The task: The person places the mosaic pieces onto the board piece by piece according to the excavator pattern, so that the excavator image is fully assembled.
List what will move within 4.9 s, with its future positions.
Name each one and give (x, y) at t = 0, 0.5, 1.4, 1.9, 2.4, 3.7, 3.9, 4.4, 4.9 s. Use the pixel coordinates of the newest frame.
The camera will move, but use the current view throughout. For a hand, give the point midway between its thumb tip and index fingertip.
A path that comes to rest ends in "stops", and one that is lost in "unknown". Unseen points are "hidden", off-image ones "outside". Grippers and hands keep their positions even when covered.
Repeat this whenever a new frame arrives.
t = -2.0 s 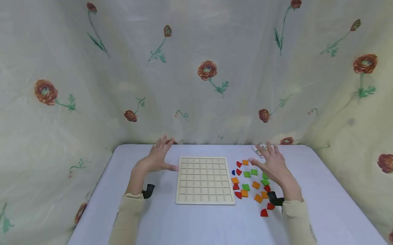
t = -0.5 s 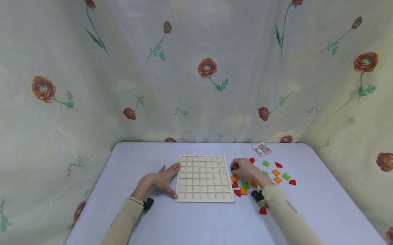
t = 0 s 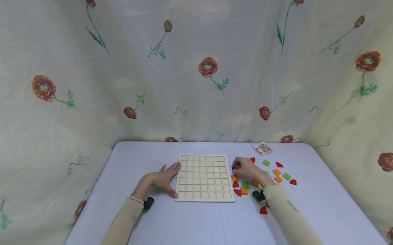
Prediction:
small blue mosaic piece: (233, 167) (233, 167) (236, 169) (234, 168) (230, 167) (224, 168) stops
right hand: (234, 166) (234, 166) (237, 165) (234, 166) (231, 166) (226, 166) stops

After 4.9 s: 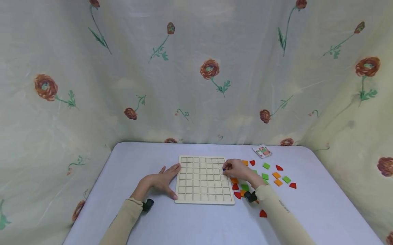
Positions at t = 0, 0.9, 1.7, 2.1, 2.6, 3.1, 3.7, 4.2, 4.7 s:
orange square tile: (245, 163) hidden (245, 163) (242, 165) (225, 175) stops
right hand: (225, 168) (238, 160) (246, 161) (242, 163) (227, 172) (226, 174) (227, 173) (244, 168) (254, 169)

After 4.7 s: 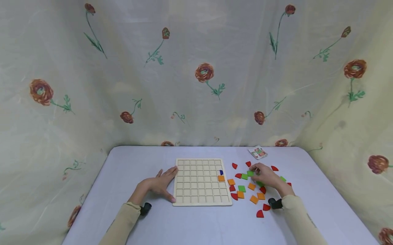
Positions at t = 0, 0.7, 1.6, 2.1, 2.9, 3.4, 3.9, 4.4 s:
green square tile: (251, 174) (236, 171) (214, 172) stops
green square tile: (261, 177) (261, 177) (261, 177) (261, 177) (261, 177) (261, 177) (258, 177) (235, 174)
right hand: (250, 170) (237, 169) (215, 169) (215, 169) (249, 171) (261, 174) (257, 174) (236, 172)

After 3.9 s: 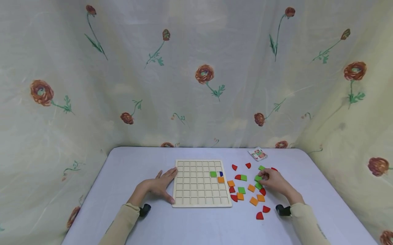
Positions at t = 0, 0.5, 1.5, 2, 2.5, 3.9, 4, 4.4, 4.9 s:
green square tile: (258, 178) (235, 176) (214, 179) stops
green square tile: (262, 168) (262, 168) (262, 168) (262, 168) hidden (231, 173) (225, 175) (209, 177) (207, 180)
right hand: (257, 175) (236, 173) (217, 176) (220, 172) (250, 165) (233, 171) (227, 172) (212, 175) (210, 176)

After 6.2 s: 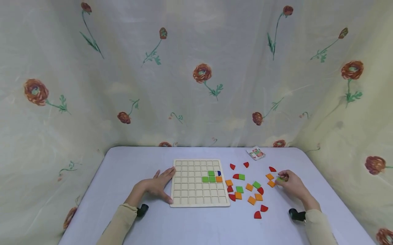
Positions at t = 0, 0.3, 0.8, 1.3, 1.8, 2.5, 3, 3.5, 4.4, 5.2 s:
green square tile: (281, 179) (280, 179) (267, 178) (221, 181) (199, 179) stops
green square tile: (242, 177) (242, 177) (242, 177) (242, 177) (242, 177) (242, 177) (242, 177) (242, 177) (226, 172) (199, 174)
right hand: (275, 175) (279, 177) (266, 175) (223, 177) (202, 176) (202, 176) (225, 172) (243, 174) (227, 169) (202, 170)

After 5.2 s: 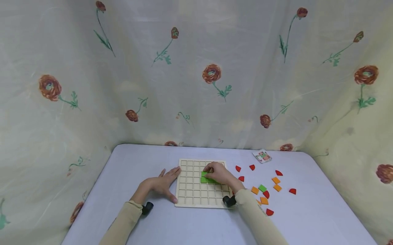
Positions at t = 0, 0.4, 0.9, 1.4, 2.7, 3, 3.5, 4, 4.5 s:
red quarter-circle tile: (241, 178) (241, 178) (241, 178) (241, 178) (226, 174) (213, 174) (210, 174) stops
right hand: (207, 170) (206, 170) (210, 168) (237, 170) (228, 171) (216, 171) (213, 171) (213, 171) (217, 165)

